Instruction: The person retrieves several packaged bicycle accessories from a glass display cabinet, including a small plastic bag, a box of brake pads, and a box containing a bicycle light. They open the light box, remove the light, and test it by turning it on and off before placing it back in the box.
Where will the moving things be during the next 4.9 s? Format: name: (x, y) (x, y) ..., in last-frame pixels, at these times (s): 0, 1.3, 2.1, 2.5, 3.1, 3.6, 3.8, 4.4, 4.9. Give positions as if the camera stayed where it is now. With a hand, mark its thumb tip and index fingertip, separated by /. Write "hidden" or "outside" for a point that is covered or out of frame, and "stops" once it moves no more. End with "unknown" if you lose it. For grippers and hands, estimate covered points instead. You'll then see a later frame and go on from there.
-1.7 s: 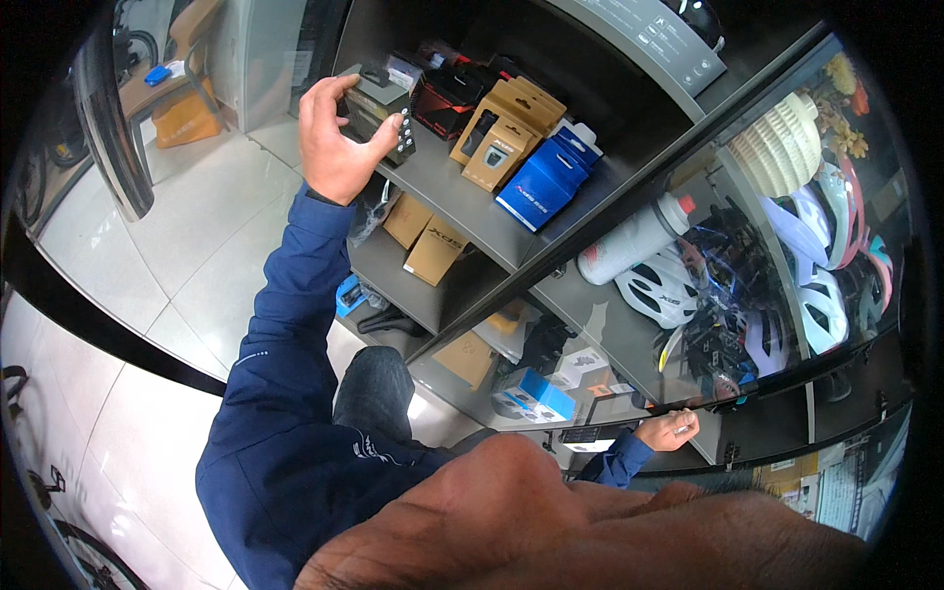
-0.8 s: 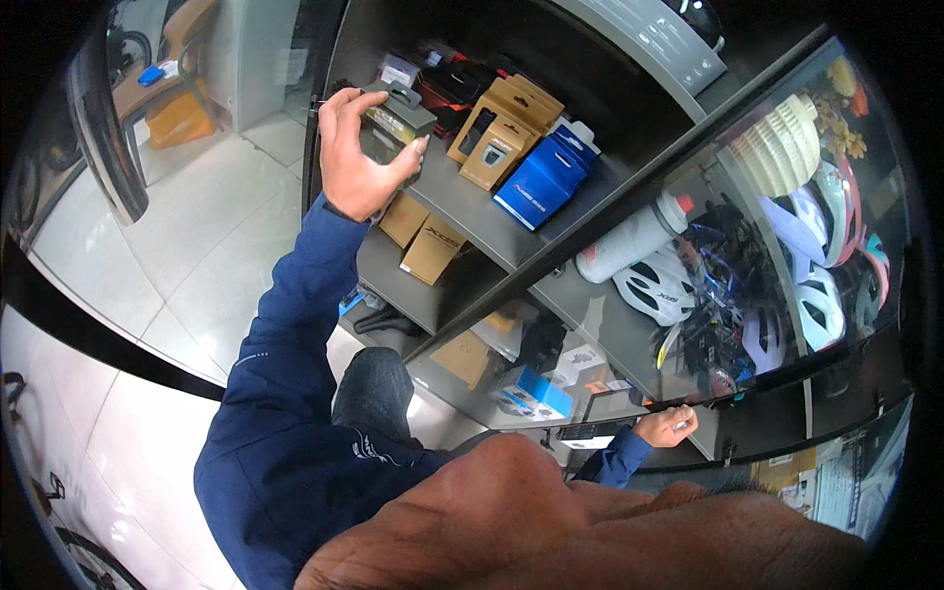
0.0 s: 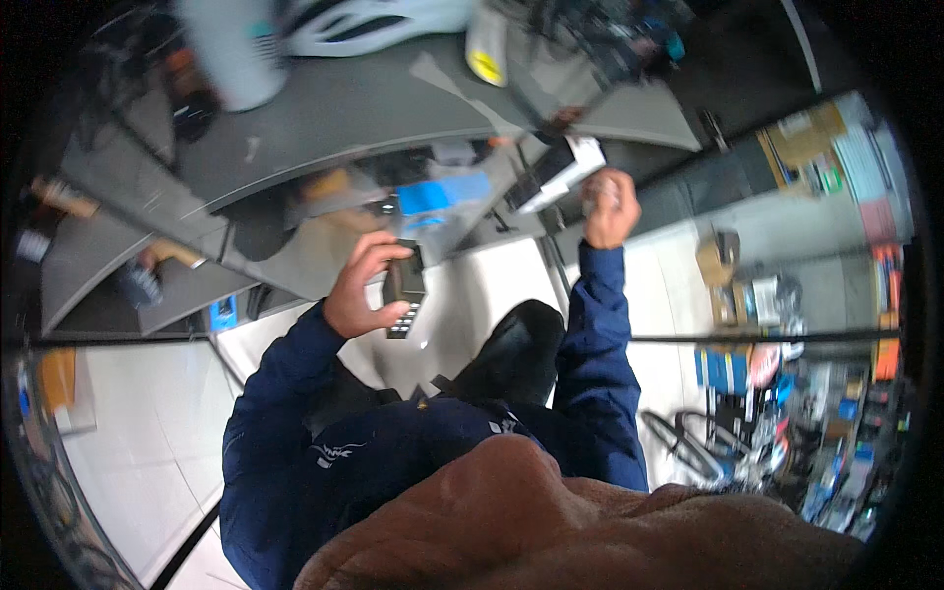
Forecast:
small olive-green box: (404, 286) (403, 390) (399, 335) (345, 339) (297, 363) (287, 347) (191, 349) (27, 259) (32, 238)
small black box with red graphics: hidden hidden (523, 226) (129, 314) (64, 177) (63, 178) (63, 178) (63, 178) hidden
small clear plastic bag: hidden hidden (563, 206) (123, 226) hidden hidden hidden hidden hidden
left hand: (403, 314)/(407, 256) (412, 398)/(397, 367) (410, 351)/(383, 312) (355, 345)/(323, 317) (308, 365)/(272, 343) (290, 346)/(253, 328) (210, 355)/(163, 349) unknown
right hand: (598, 180)/(593, 179) (461, 132)/(465, 133) (546, 199)/(546, 191) (95, 257)/(84, 233) unknown

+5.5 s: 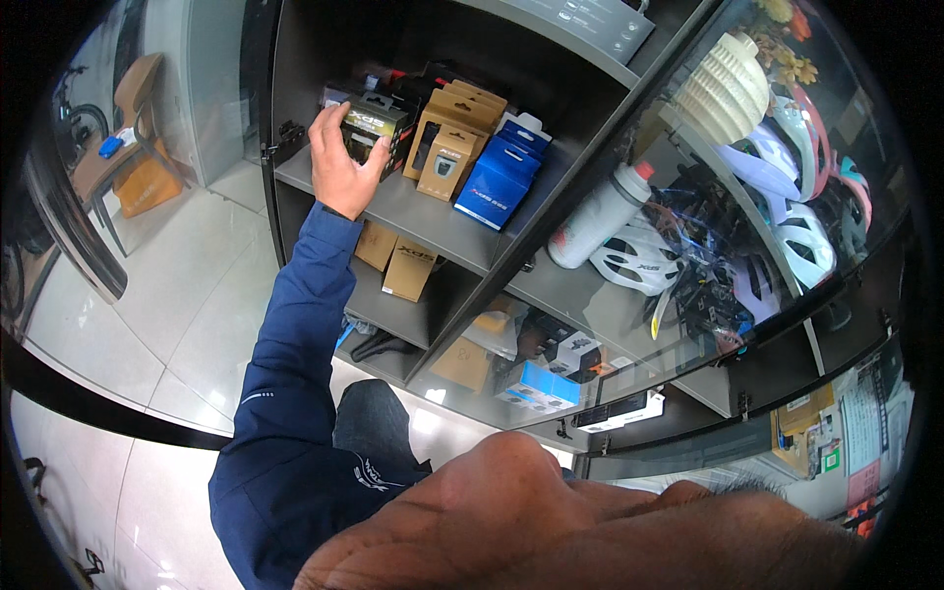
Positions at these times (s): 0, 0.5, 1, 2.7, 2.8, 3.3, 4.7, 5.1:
black and red pedal box with window: hidden hidden hidden (481, 280) (480, 280) (460, 286) (445, 290) (442, 293)
small clear plastic bag: hidden hidden hidden (501, 341) (500, 343) (482, 368) stops
left hand: (381, 140)/(346, 104) (424, 88)/(400, 50) (499, 84)/(481, 57) (494, 334)/(478, 270) (488, 338)/(475, 274) (392, 298)/(395, 258) (362, 307)/(392, 283) (359, 305)/(389, 282)
right hand: (460, 466)/(466, 465) (459, 466)/(464, 462) (461, 473)/(463, 469) (476, 333)/(484, 289) (475, 334)/(483, 290) (485, 330)/(468, 303) (502, 324)/(468, 302) (499, 326)/(467, 298)

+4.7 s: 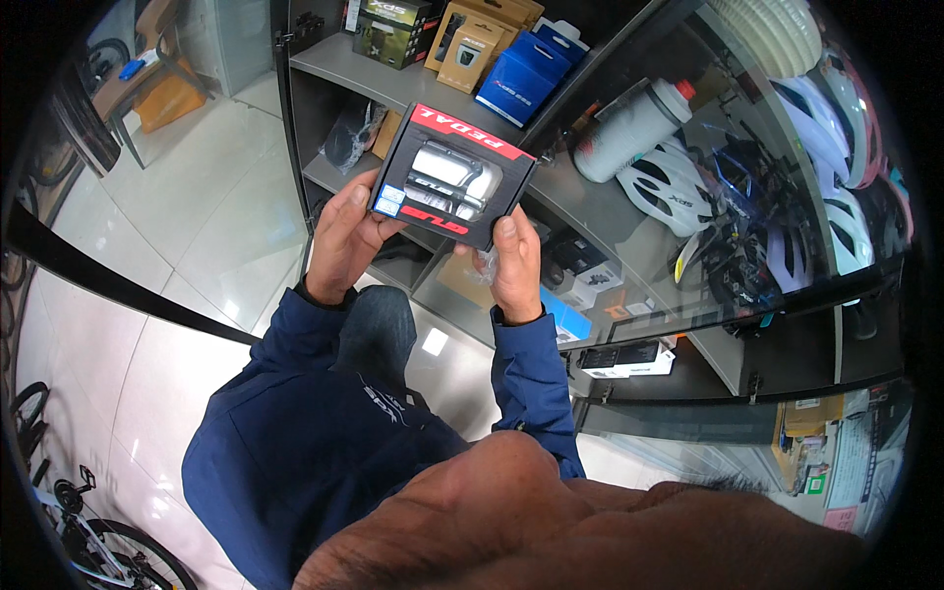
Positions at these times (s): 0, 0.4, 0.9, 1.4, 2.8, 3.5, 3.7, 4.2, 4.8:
black and red pedal box with window: (451, 176) (448, 178) (447, 180) (444, 182) (473, 194) (470, 185) (458, 205) (457, 226) (462, 229)
small clear plastic bag: (485, 265) (482, 264) (479, 263) (482, 262) (523, 254) (534, 246) (522, 252) (530, 257) (541, 263)
left hand: (358, 185)/(396, 166) (356, 183)/(393, 166) (354, 182)/(395, 166) (351, 185)/(392, 167) (372, 160)/(403, 127) outside outside outside outside
right hand: (508, 217)/(477, 195) (505, 217)/(476, 190) (501, 223)/(477, 189) (483, 231)/(477, 191) (493, 245)/(505, 204) (500, 234)/(531, 200) (487, 257)/(507, 215) (495, 274)/(510, 222) (509, 259)/(510, 230)

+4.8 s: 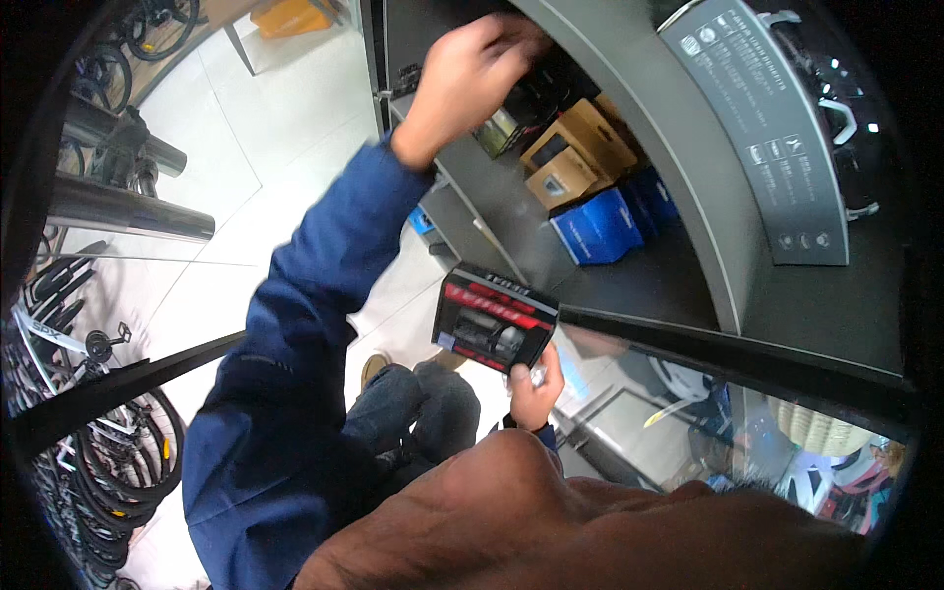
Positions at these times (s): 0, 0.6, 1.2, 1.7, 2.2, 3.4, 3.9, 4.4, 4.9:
black and red pedal box with window: (494, 320) (449, 333) (406, 337) (444, 378) (444, 403) (447, 353) (455, 368) (506, 393) (526, 343)
brown cardboard bicycle light box: hidden hidden hidden hidden hidden hidden hidden (452, 199) (293, 474)
small clear plastic bag: (537, 376) (488, 394) (435, 411) (451, 448) hidden hidden hidden (500, 466) (499, 466)
left hand: (533, 59)/(534, 34) (386, 345)/(395, 315) (353, 350)/(356, 327) (398, 266)/(401, 243) (552, 68)/(552, 55) outside (543, 2)/(548, 3) (354, 180)/(384, 175) (133, 474)/(194, 407)
right hand: (514, 364)/(533, 334) (467, 375)/(473, 352) (435, 374)/(437, 354) (463, 411)/(453, 408) (462, 440)/(456, 426) (445, 393)/(455, 378) (459, 413)/(461, 394) (521, 434)/(510, 431) (535, 409)/(511, 401)

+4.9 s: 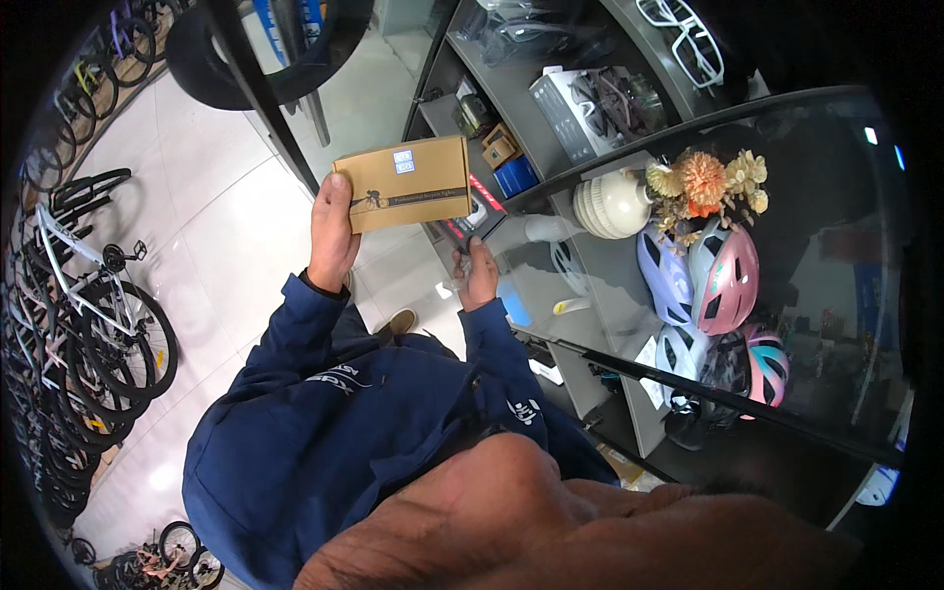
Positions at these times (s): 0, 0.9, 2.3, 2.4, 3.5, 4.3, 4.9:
black and red pedal box with window: (475, 215) (529, 130) (538, 120) stops
brown cardboard bicycle light box: (403, 184) (399, 173) (433, 180) (434, 181) (450, 198) stops
black bicycle light: hidden hidden (428, 183) (428, 188) (428, 226) (431, 226) (433, 215)
small clear plastic bag: (457, 280) (514, 189) hidden hidden (636, 213) (621, 200) hidden
left hand: (335, 176)/(362, 170) (328, 149)/(357, 152) (379, 129)/(413, 137) (382, 133)/(417, 138) (384, 162)/(420, 138) (396, 163)/(418, 142) (402, 150)/(424, 150)
right hand: (477, 241)/(466, 242) (554, 159)/(539, 152) (495, 201)/(498, 188) (514, 189)/(517, 184) (578, 178)/(589, 163) (570, 194)/(602, 146) (462, 251)/(473, 217)

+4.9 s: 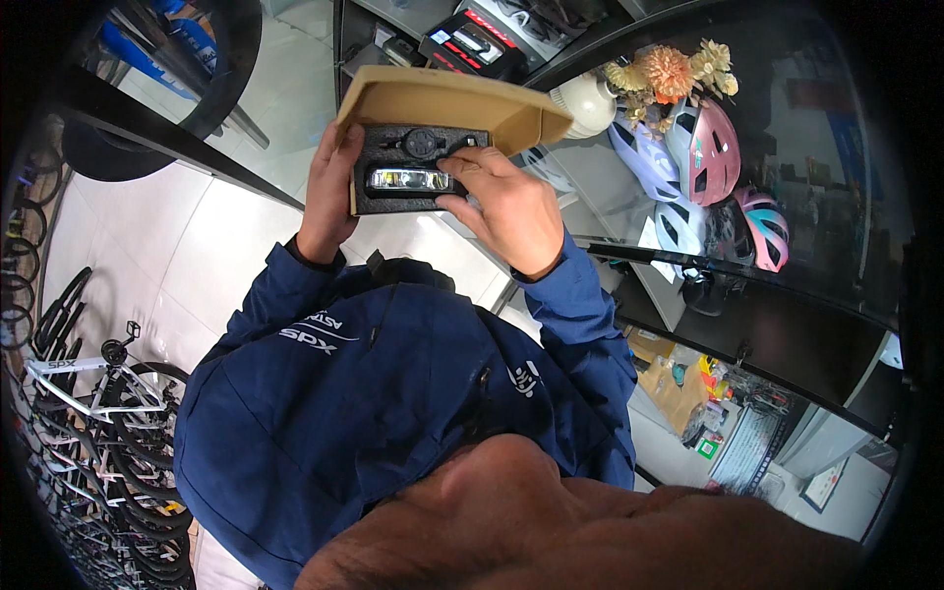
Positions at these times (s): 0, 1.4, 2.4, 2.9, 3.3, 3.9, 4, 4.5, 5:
brown cardboard bicycle light box: (423, 156) (438, 160) (440, 151) (439, 151) (439, 151) (440, 149) (439, 150) (443, 154) (443, 159)
black bicycle light: (409, 180) (478, 153) (475, 167) (474, 166) (472, 165) (505, 149) (523, 144) (447, 171) (433, 184)
small clear plastic bag: hidden (519, 215) (531, 210) (529, 209) (527, 208) (551, 193) (561, 193) (506, 202) (489, 207)
left hand: (351, 127)/(371, 116) (380, 134)/(401, 131) (370, 129)/(391, 123) (370, 131)/(392, 124) (371, 131)/(392, 126) (369, 125)/(393, 123) (367, 124)/(393, 122) (383, 128)/(400, 118) (381, 134)/(397, 125)
right hand: (450, 204)/(449, 168) (516, 171)/(493, 150) (502, 194)/(518, 166) (503, 193)/(514, 166) (502, 193)/(513, 166) (514, 182)/(541, 149) (529, 180)/(551, 148) (476, 199)/(485, 159) (457, 210)/(463, 169)

